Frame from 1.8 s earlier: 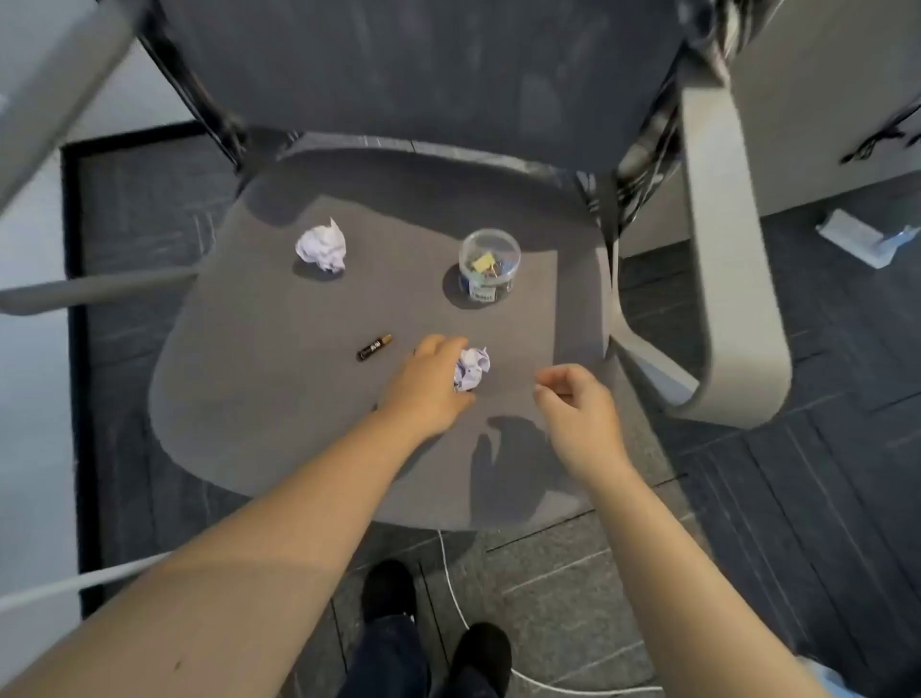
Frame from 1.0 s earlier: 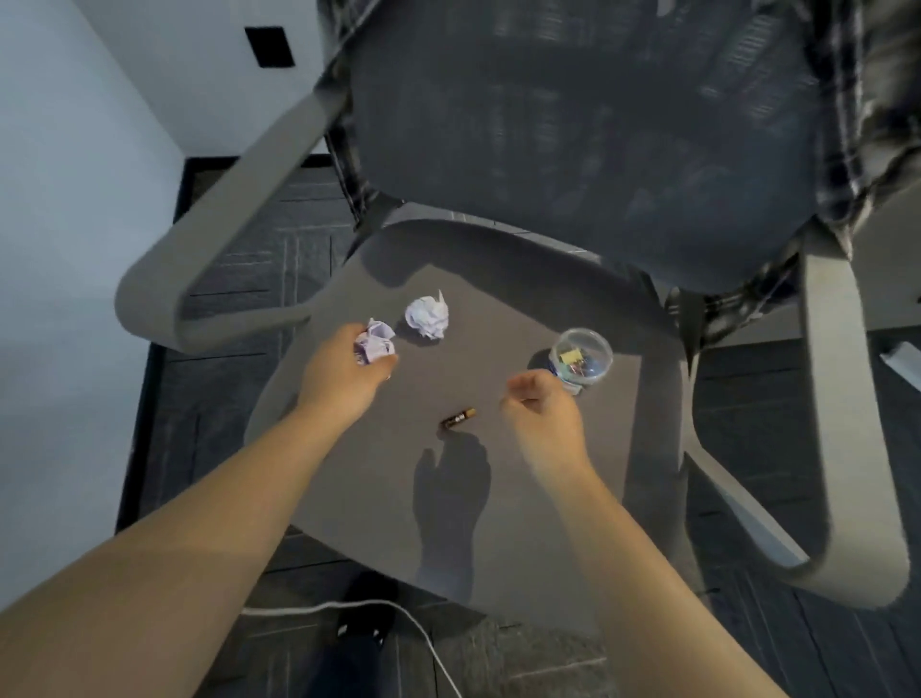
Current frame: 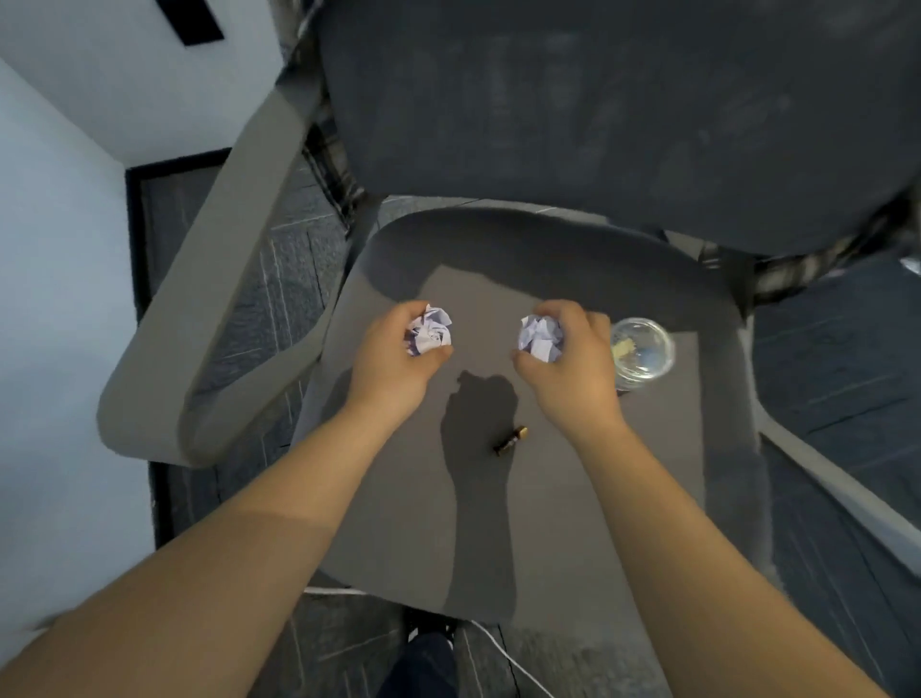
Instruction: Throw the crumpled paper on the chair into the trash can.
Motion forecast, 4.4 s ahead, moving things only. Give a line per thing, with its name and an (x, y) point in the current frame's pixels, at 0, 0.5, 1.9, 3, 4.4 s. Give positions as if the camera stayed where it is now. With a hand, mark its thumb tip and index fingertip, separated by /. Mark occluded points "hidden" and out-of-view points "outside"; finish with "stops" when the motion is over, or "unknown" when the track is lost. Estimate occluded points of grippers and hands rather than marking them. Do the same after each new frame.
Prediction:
crumpled paper ball: (427, 331) (622, 450) outside hidden hidden
crumpled paper ball: (541, 337) (838, 556) outside outside outside
left hand: (443, 347)/(450, 324) (811, 648)/(828, 579) unknown
right hand: (523, 347)/(531, 303) outside unknown

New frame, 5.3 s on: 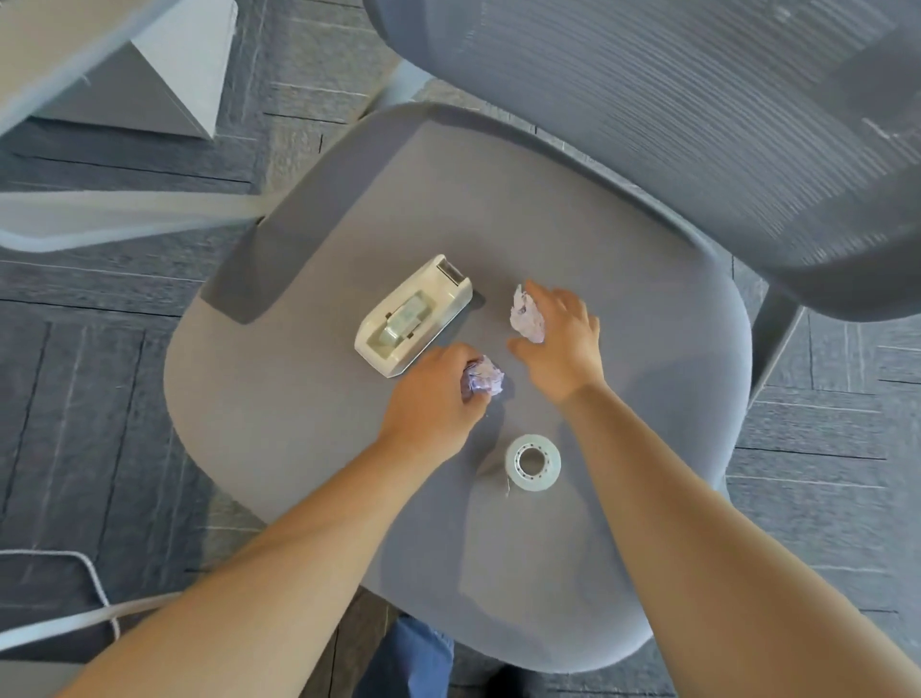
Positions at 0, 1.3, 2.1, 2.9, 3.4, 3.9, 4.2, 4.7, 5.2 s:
crumpled paper ball: (482, 377) outside outside outside stops
crumpled paper ball: (527, 315) outside outside outside outside (305, 693) outside outside outside
left hand: (480, 378)/(479, 351) outside outside outside outside outside outside outside outside
right hand: (518, 335)/(525, 284) outside outside outside outside (288, 673)/(282, 687) outside outside outside

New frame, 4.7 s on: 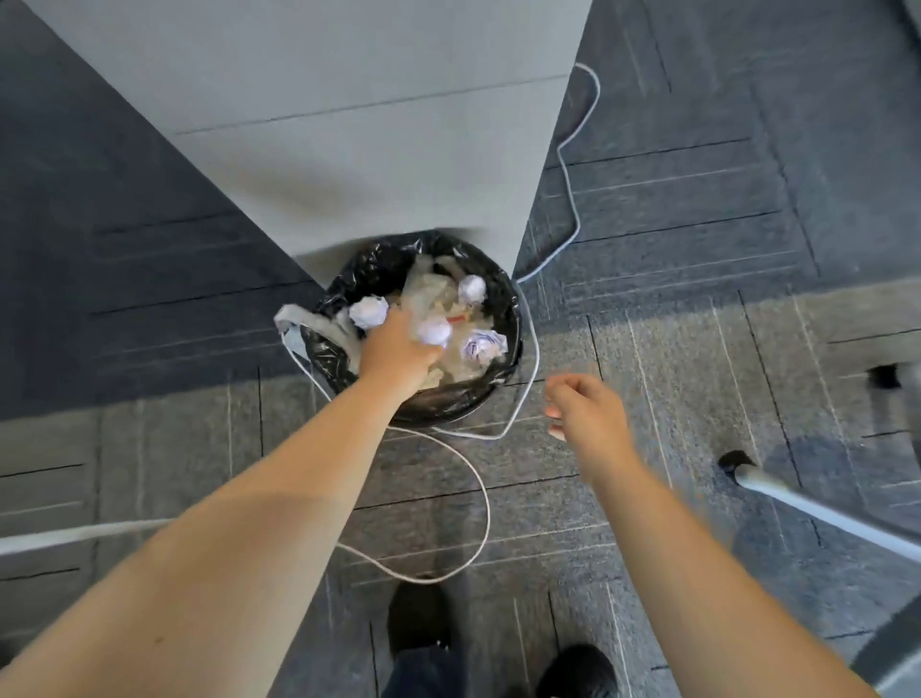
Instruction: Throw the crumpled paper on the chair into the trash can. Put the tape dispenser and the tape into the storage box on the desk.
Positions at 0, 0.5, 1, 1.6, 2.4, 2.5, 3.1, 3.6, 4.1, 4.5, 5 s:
crumpled paper ball: (433, 331) (426, 349) (420, 365) stops
left hand: (445, 339)/(420, 313) (656, 298)/(651, 276) outside outside outside outside unknown
right hand: (545, 382)/(540, 381) (812, 339)/(808, 332) unknown

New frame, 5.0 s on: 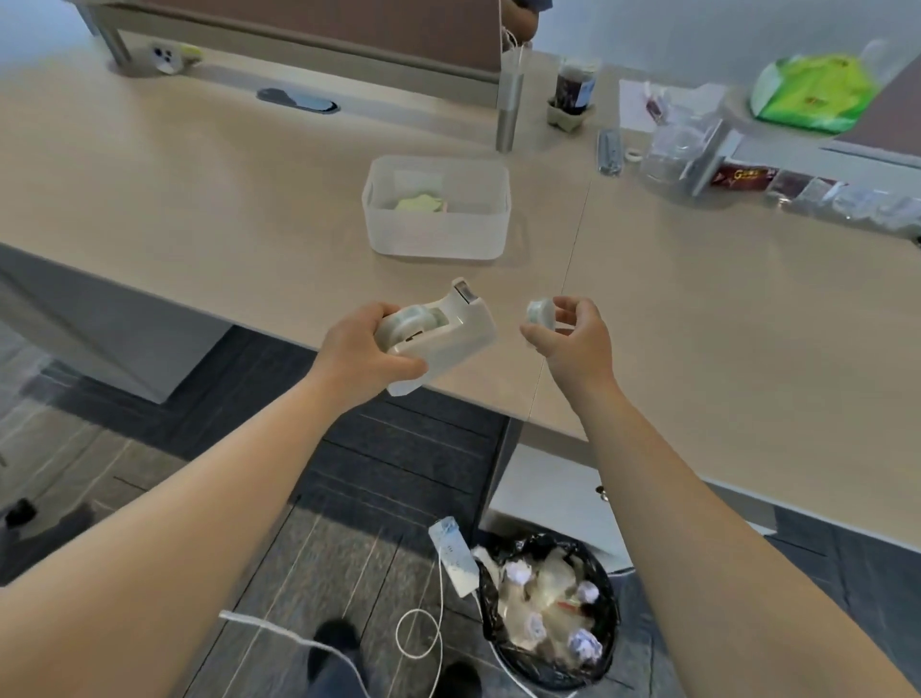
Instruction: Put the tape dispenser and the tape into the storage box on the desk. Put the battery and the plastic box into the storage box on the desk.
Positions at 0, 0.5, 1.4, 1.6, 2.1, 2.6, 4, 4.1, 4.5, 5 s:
white tape dispenser: (437, 335) (434, 173) (482, 199) (480, 195) (471, 194) stops
roll of clear tape: (541, 314) (518, 202) (530, 192) (525, 188) (462, 199) (453, 199) hidden hidden hidden hidden
left hand: (425, 364)/(415, 319) (426, 202)/(418, 180) (469, 210)/(476, 188) (469, 197)/(472, 174) (434, 160)/(440, 159) (420, 144)/(427, 144) outside outside outside outside
right hand: (520, 318)/(546, 296) (506, 208)/(534, 201) (520, 192)/(548, 189) (515, 188)/(543, 183) (451, 200)/(473, 193) (456, 158)/(461, 159) outside outside outside outside

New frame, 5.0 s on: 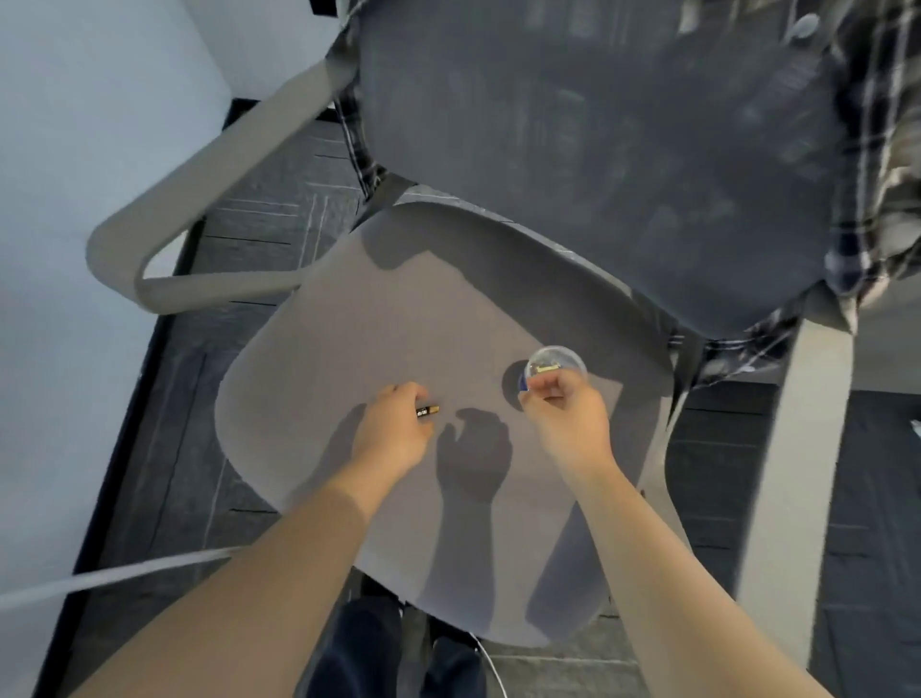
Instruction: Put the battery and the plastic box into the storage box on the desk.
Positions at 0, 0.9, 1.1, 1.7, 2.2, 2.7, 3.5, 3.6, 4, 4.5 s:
black and gold battery: (424, 412) (477, 349) (505, 334) outside hidden hidden hidden hidden hidden hidden
round clear plastic box of clips: (553, 373) (549, 365) (581, 345) outside hidden hidden hidden hidden hidden hidden
left hand: (421, 414)/(419, 389) (479, 349)/(477, 346) (509, 338)/(511, 335) outside unknown
right hand: (525, 393)/(523, 388) (519, 372)/(583, 334) (544, 354)/(631, 307) outside unknown

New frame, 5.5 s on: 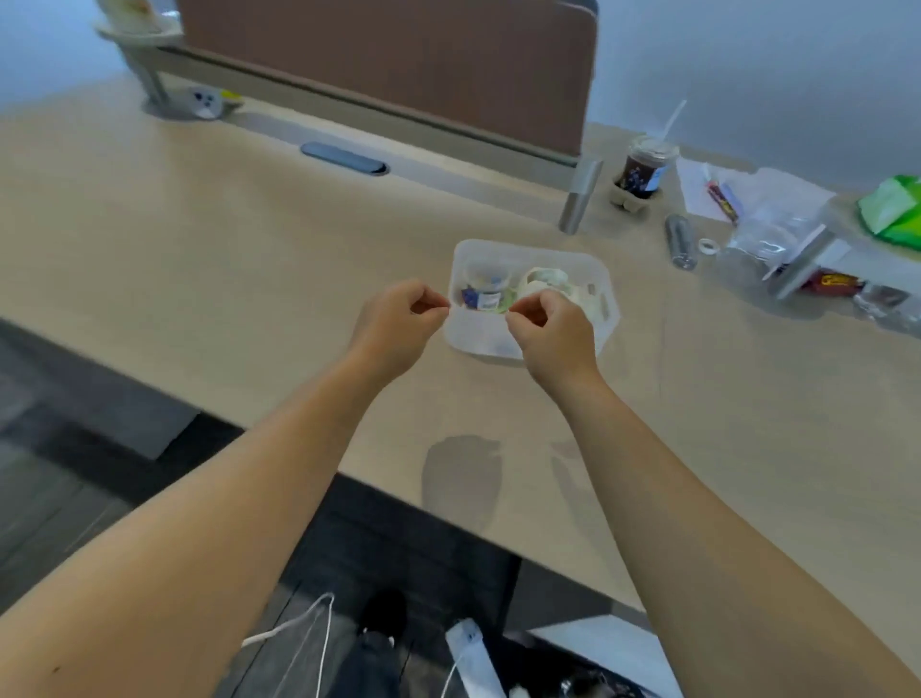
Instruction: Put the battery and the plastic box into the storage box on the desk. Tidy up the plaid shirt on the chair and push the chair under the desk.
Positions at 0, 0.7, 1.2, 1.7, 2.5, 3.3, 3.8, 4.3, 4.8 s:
left hand: (442, 303)/(448, 304) outside unknown
right hand: (513, 310)/(506, 310) outside unknown

